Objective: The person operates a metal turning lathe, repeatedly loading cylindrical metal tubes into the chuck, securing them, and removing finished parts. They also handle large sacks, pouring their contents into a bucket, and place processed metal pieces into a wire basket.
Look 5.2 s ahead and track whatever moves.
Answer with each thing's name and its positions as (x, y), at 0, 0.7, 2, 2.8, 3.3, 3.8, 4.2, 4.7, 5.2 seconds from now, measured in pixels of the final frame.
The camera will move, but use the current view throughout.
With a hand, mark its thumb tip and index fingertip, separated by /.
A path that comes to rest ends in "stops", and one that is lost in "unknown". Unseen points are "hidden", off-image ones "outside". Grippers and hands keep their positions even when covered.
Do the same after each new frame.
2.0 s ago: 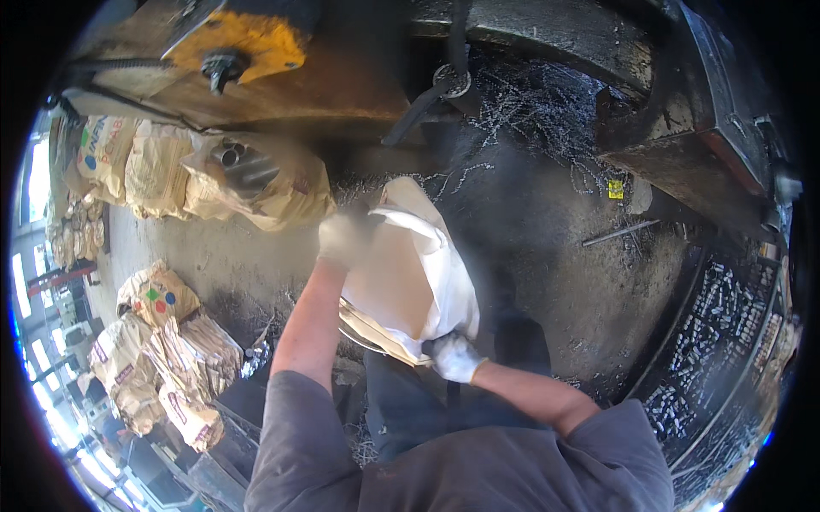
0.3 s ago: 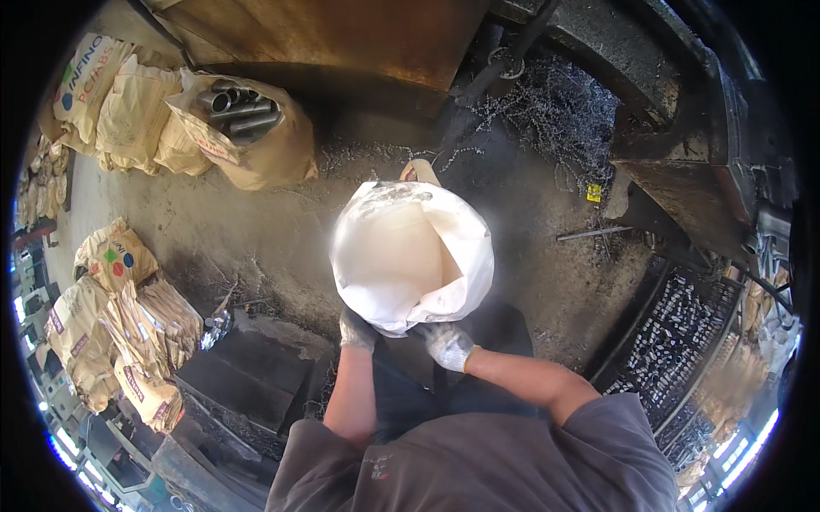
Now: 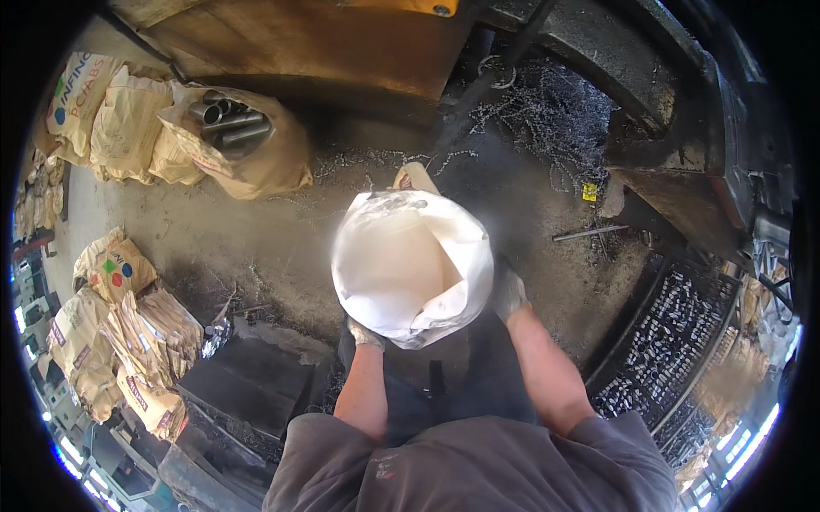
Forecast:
brown paper sack with white lining: (413, 266) (405, 259) (274, 395) stops
left hand: (353, 304)/(362, 290) (352, 299)/(356, 300) (345, 368)/(337, 366) (305, 57)/(286, 63) (524, 65)/(521, 86) (779, 259)/(782, 217) unknown
right hand: (492, 266)/(485, 264) (492, 240)/(489, 240) (570, 298)/(566, 294) unknown

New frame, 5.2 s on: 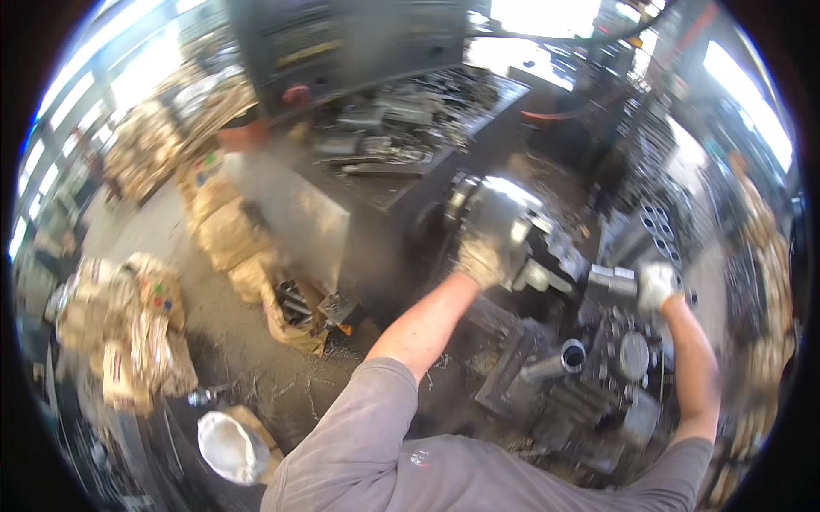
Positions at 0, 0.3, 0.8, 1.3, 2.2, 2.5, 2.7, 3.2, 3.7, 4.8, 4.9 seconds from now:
shiny steel tube: (555, 362) (555, 362) (555, 362) (555, 358) (521, 359) (586, 265) (590, 278) (567, 276) stops
shiny steel tube: (615, 279) (591, 307) (499, 397) (581, 428) stops
steel half sleeve: (620, 273) (595, 298) (515, 397) (515, 397) (522, 349) (596, 268) (594, 278) hidden hidden hidden hidden
steel half sleeve: (619, 287) (584, 318) (480, 410) (499, 404) (499, 350) (587, 284) (591, 288) hidden hidden hidden hidden
left hand: (515, 242)/(508, 203) (522, 323)/(516, 274) (476, 375)/(487, 383) (542, 372)/(545, 327) (473, 306)/(507, 310) (472, 304)/(488, 297) (435, 347)/(438, 344) (314, 339)/(326, 346) (302, 320)/(309, 332) (340, 123)/(327, 82) (339, 108)/(331, 69)
right hand: (632, 299)/(636, 282) (601, 355)/(624, 318) (482, 434)/(490, 425) (549, 425)/(567, 414) (487, 371)/(508, 362) (594, 307)/(608, 257) (607, 300)/(608, 274) (579, 307)/(578, 289) (567, 296)/(569, 267) (623, 429)/(625, 421) (613, 433)/(616, 425)

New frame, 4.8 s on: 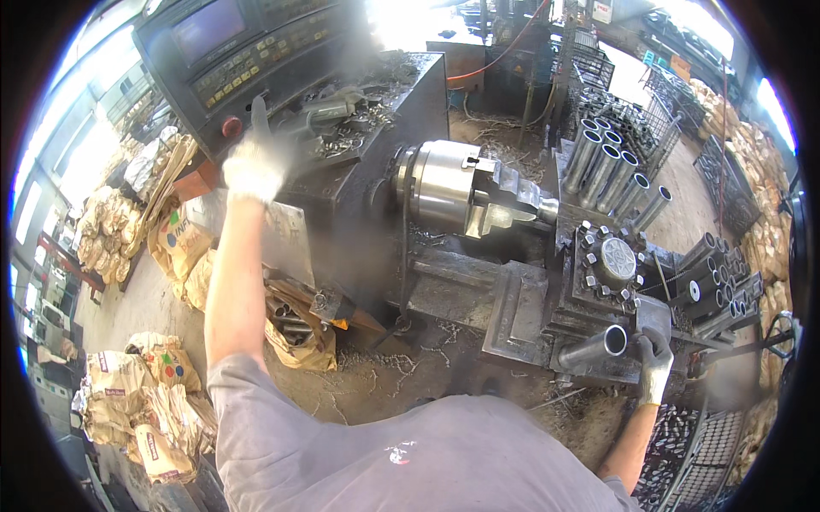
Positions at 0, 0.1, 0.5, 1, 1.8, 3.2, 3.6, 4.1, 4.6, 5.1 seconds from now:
shiny steel tube: (594, 347) (594, 347) (594, 347) (577, 365) outside hidden hidden hidden hidden hidden
left hand: (285, 132)/(263, 101) (282, 121)/(265, 89) (378, 277)/(375, 261) (414, 471)/(410, 469) outside unknown
right hand: (643, 340)/(643, 332) (634, 346)/(635, 338) (604, 369)/(619, 341) (561, 371)/(564, 350) outside unknown

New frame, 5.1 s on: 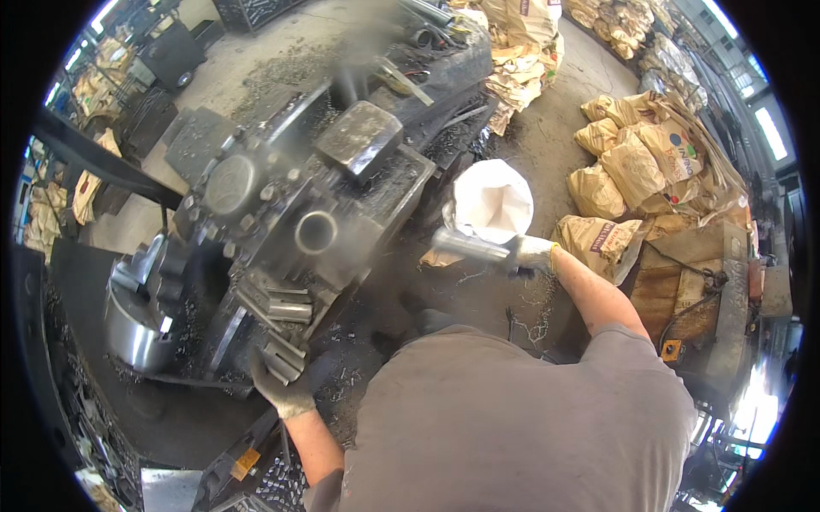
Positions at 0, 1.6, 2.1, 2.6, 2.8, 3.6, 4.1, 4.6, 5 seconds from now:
shiny steel tube: (318, 241) (124, 262) (191, 226) (193, 225) (180, 231) (171, 234) hidden hidden hidden
steel half sleeve: (287, 305) (140, 225) (196, 214) hidden hidden hidden hidden hidden hidden
steel half sleeve: (282, 358) (150, 249) (203, 225) hidden hidden hidden hidden hidden hidden
left hand: (248, 348)/(269, 332) (257, 284)/(254, 282) (264, 395)/(261, 387) (269, 481)/(272, 464) (263, 471)/(268, 467) unknown
right hand: (493, 272)/(496, 270) (170, 247)/(131, 220) (218, 221)/(210, 210) (217, 226)/(211, 213) (193, 239)/(185, 221) (331, 304)/(316, 294) (347, 387)/(337, 386) (425, 457)/(417, 453) (435, 470)/(429, 467)

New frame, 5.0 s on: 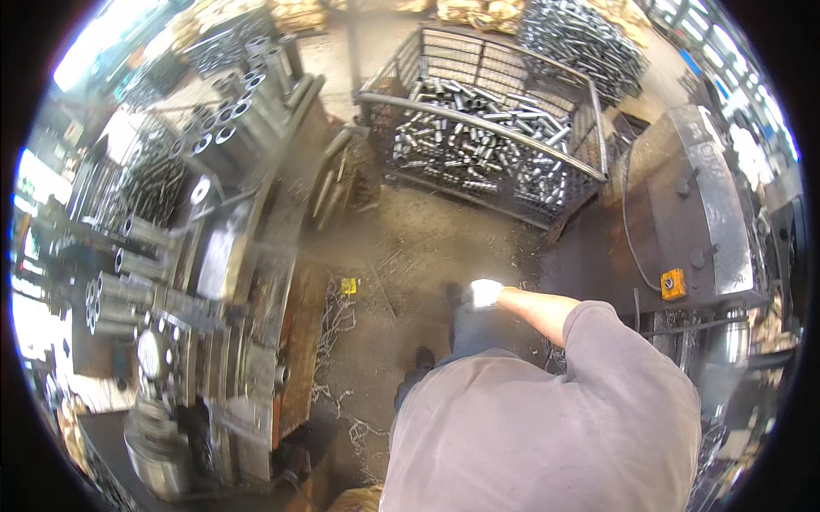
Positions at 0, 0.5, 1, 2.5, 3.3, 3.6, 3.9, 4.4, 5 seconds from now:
shiny steel tube: hidden hidden hidden (405, 136) (233, 436) (216, 413) (215, 403) (204, 412) (204, 412)
shiny steel tube: hidden hidden hidden (431, 130) (253, 360) (263, 342) (226, 361) stops
clump of metal shavings: hidden hidden hidden hidden hidden hidden (151, 396) (139, 330) (65, 262)
left hand: (309, 440)/(305, 443) (400, 219)/(393, 217) (381, 86)/(366, 77) (427, 144)/(412, 136) (258, 400)/(243, 408) (242, 389)/(219, 391) (240, 383)/(219, 385) (211, 471)/(190, 479) (174, 441)/(137, 443)
right hand: (469, 308)/(472, 305) (496, 145)/(493, 144) (479, 94)/(476, 99) (456, 111)/(440, 119) (273, 383)/(249, 366) (274, 359)/(249, 345) (148, 365)/(138, 345) (138, 327)/(131, 323) (55, 250)/(51, 237)

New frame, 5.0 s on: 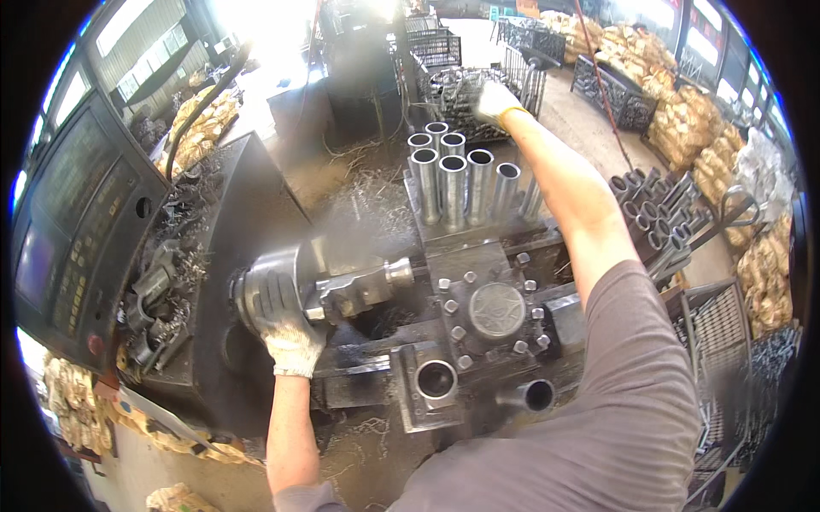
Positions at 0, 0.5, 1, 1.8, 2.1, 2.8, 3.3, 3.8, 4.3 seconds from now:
shiny steel tube: (395, 271) (379, 272) (406, 266) (421, 418) (448, 458) (587, 286) (581, 317) stops
shiny steel tube: (436, 381) (436, 381) (436, 381) (436, 381) (436, 381) (428, 429) (375, 420) (404, 419) (409, 254)
steel half sleeve: hidden hidden (417, 255) (431, 403) (424, 425) (424, 425) (419, 421) (406, 403) (417, 243)
steel half sleeve: hidden hidden (421, 268) (413, 435) (395, 445) (408, 431) (364, 420) (393, 414) (422, 256)
steel lathe chuck: (287, 288) (292, 291) (284, 301) (289, 307) stops
left hand: (320, 319)/(284, 274) (296, 280)/(281, 238) (294, 287)/(269, 256) (393, 418)/(403, 407) (370, 423)/(392, 416) (410, 398)/(436, 399) (322, 398)/(359, 387) (342, 407)/(373, 381) (370, 380)/(377, 376)
right hand: (473, 72)/(479, 58) (401, 295)/(394, 273) (443, 266)/(444, 248) (442, 450)/(443, 432) (459, 466)/(448, 436) (566, 287)/(578, 265) (424, 439)/(430, 420) (393, 435)/(409, 404) (437, 233)/(434, 226)

